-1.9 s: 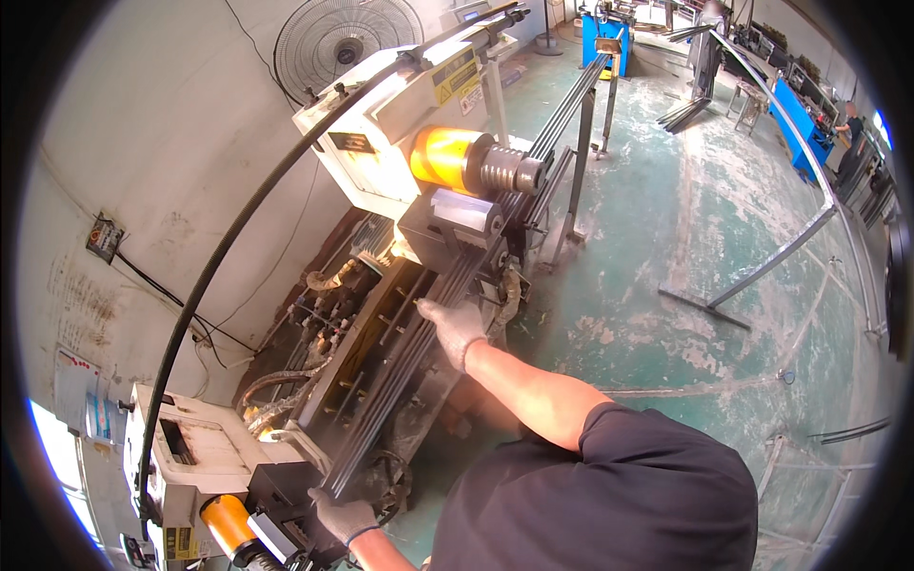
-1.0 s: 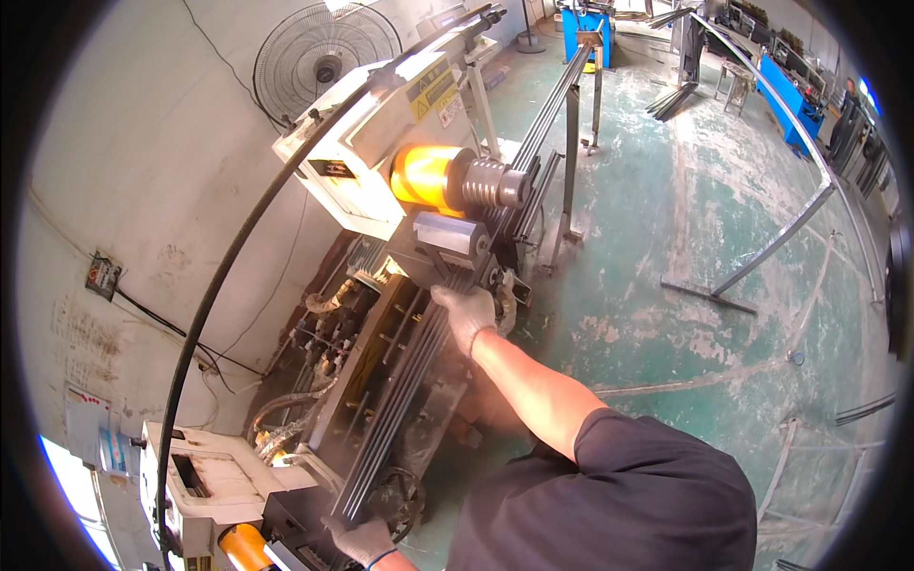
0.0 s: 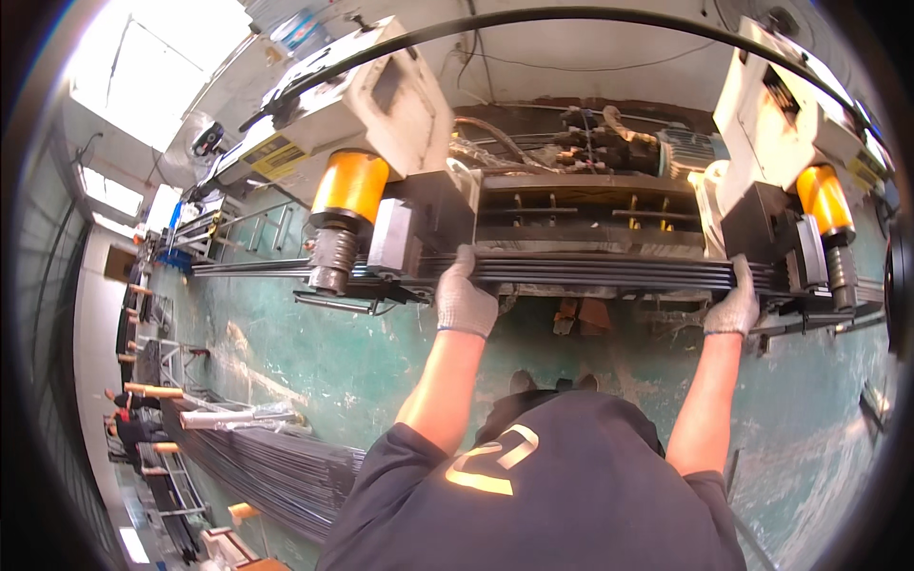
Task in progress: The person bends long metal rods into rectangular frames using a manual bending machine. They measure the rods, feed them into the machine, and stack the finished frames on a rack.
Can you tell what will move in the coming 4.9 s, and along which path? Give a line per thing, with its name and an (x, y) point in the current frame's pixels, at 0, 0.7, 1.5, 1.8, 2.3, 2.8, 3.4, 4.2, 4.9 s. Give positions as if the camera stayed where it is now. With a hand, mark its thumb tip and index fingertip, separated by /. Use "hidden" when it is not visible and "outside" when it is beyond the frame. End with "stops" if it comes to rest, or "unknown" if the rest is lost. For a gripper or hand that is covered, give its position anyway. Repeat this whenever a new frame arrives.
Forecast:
bundle of dark metal rods: (593, 271) (599, 271) (630, 269) (564, 257) (564, 257) (564, 257) (214, 268) (231, 270) (673, 242)
left hand: (463, 245)/(480, 246) (490, 297)/(514, 299) (484, 367)/(490, 368) (431, 392)/(436, 395) (305, 389)/(313, 387) (251, 358)/(257, 357) (213, 279)/(218, 279) (220, 257)/(223, 261) (257, 308)/(258, 308)
right hand: (741, 256)/(741, 254) (760, 261)/(752, 264) (748, 263)/(728, 275) (669, 336)/(661, 337) (518, 374)/(536, 376) (350, 309)/(359, 308) (245, 276)/(250, 272) (244, 268)/(250, 269) (240, 288)/(250, 289)

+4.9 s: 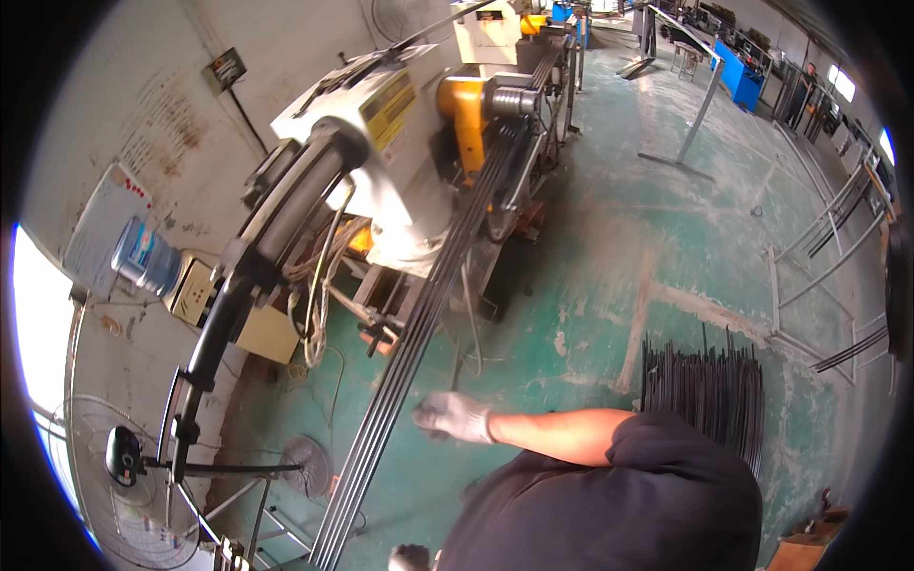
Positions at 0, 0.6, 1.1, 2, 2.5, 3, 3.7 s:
bundle of dark metal rods: (511, 128) (511, 128) (511, 120) (484, 165) (496, 168) (485, 166) (495, 168)
left hand: (410, 540)/(409, 541) (583, 262)/(577, 256) (571, 88)/(562, 73) (550, 90)/(536, 72) (550, 90)/(534, 73) stops
right hand: (417, 413)/(421, 414) (597, 219)/(599, 213) (630, 167)/(629, 170) (553, 75)/(538, 66) (554, 78)/(536, 67) (553, 71)/(537, 61) (556, 28)/(561, 25)

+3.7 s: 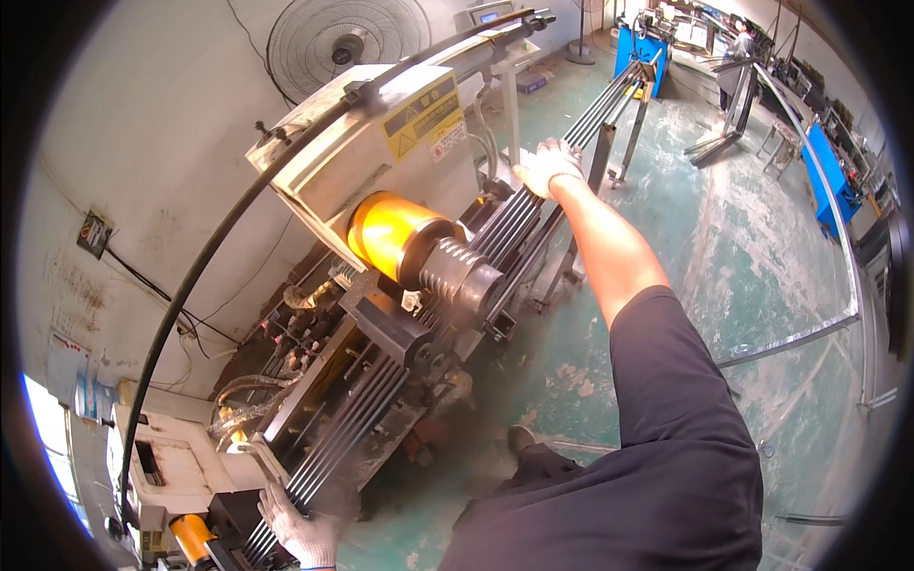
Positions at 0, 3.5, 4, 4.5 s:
bundle of dark metal rods: (364, 407) (370, 424) (362, 440) (360, 435)
right hand: (517, 163)/(544, 141) (338, 115)/(395, 62) (341, 115)/(404, 70) (342, 113)/(410, 78)

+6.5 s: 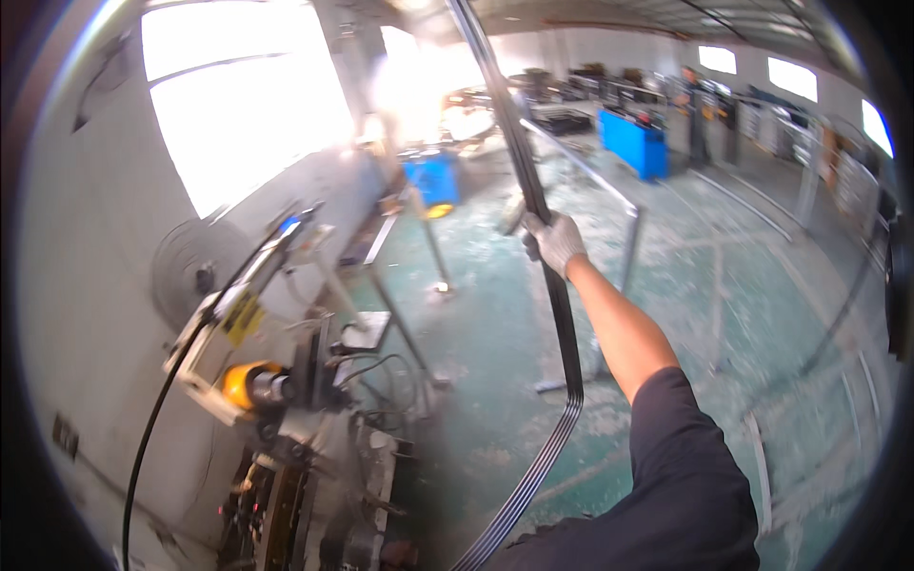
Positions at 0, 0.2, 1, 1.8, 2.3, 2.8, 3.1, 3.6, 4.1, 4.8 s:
bundle of dark metal rods: (493, 535) (531, 539) (882, 307) hidden hidden hidden hidden hidden hidden hidden
right hand: (526, 217)/(528, 229) (649, 214)/(645, 227) unknown

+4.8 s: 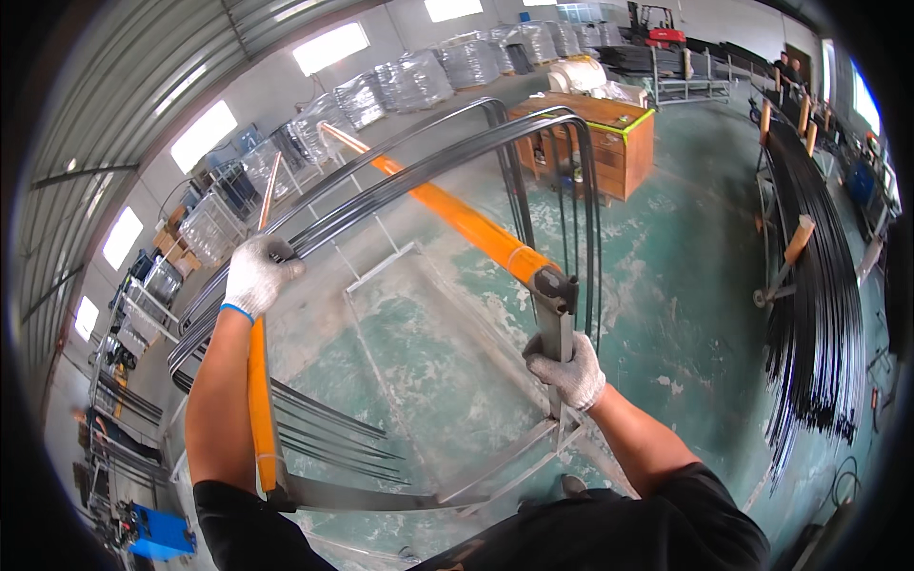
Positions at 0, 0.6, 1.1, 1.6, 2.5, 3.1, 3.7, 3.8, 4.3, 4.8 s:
bundle of dark metal rods: (364, 200) (387, 175) (387, 175) (387, 175) (405, 196) (402, 196) (410, 185) stops
single U-shaped metal rod: (336, 198) (336, 198) (336, 198) (336, 198) (340, 236) (343, 230) (340, 211) (341, 207) (342, 186) (338, 196)
left hand: (297, 270)/(285, 258) (348, 287)/(343, 275) (503, 390)/(506, 380) (522, 412)/(526, 405) (631, 361)/(629, 365) (624, 336)/(621, 340) (625, 329)/(624, 332) (622, 329)/(621, 332) (620, 312)/(618, 313) (592, 266)/(586, 276)
right hand: (527, 364)/(528, 355) (505, 379)/(507, 355) (585, 328)/(565, 289) (589, 151)/(552, 134) (575, 156)/(541, 156) (584, 150)/(555, 152) (582, 158)/(556, 155) (578, 159)/(556, 155) (574, 160)/(551, 160) (580, 170)/(559, 170)

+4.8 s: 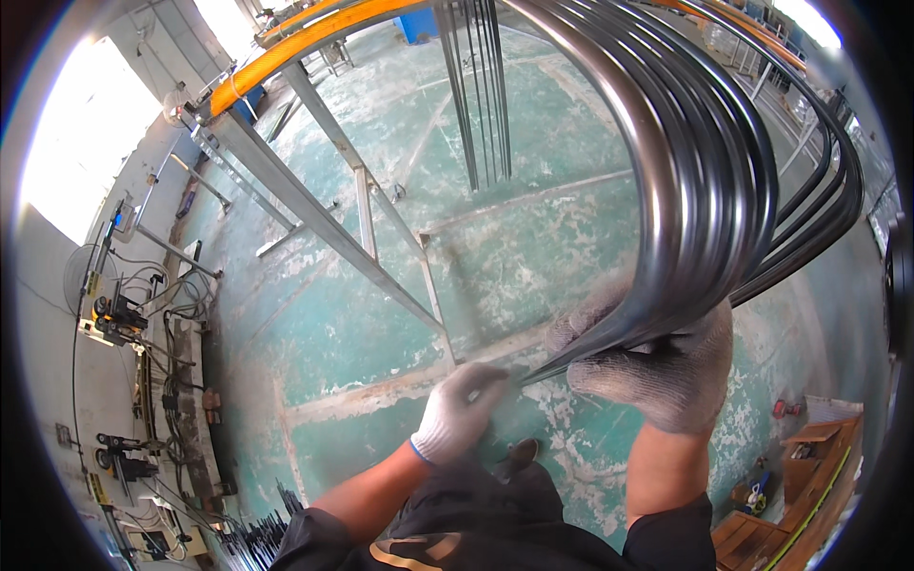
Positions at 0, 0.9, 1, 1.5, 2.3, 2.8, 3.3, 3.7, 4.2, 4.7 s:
bundle of dark metal rods: (550, 11) outside outside outside outside outside (391, 495) hidden hidden hidden
single U-shaped metal rod: (628, 11) outside outside outside outside hidden hidden hidden hidden hidden
left hand: (499, 388)/(496, 375) (550, 383)/(538, 363) (549, 378)/(537, 361) (560, 382)/(543, 362) (550, 368)/(547, 351) (524, 398)/(523, 378) (371, 480)/(370, 474) (264, 499)/(267, 497) (308, 517)/(315, 517) (309, 549)/(316, 548)
right hand: (562, 380)/(585, 313) (586, 364)/(602, 303) (585, 358)/(603, 300) (584, 360)/(594, 314) (585, 374)/(606, 302) (697, 235)/(741, 209) (491, 326)/(532, 294) (289, 343)/(290, 332) (240, 418)/(239, 414) (238, 536)/(236, 533)

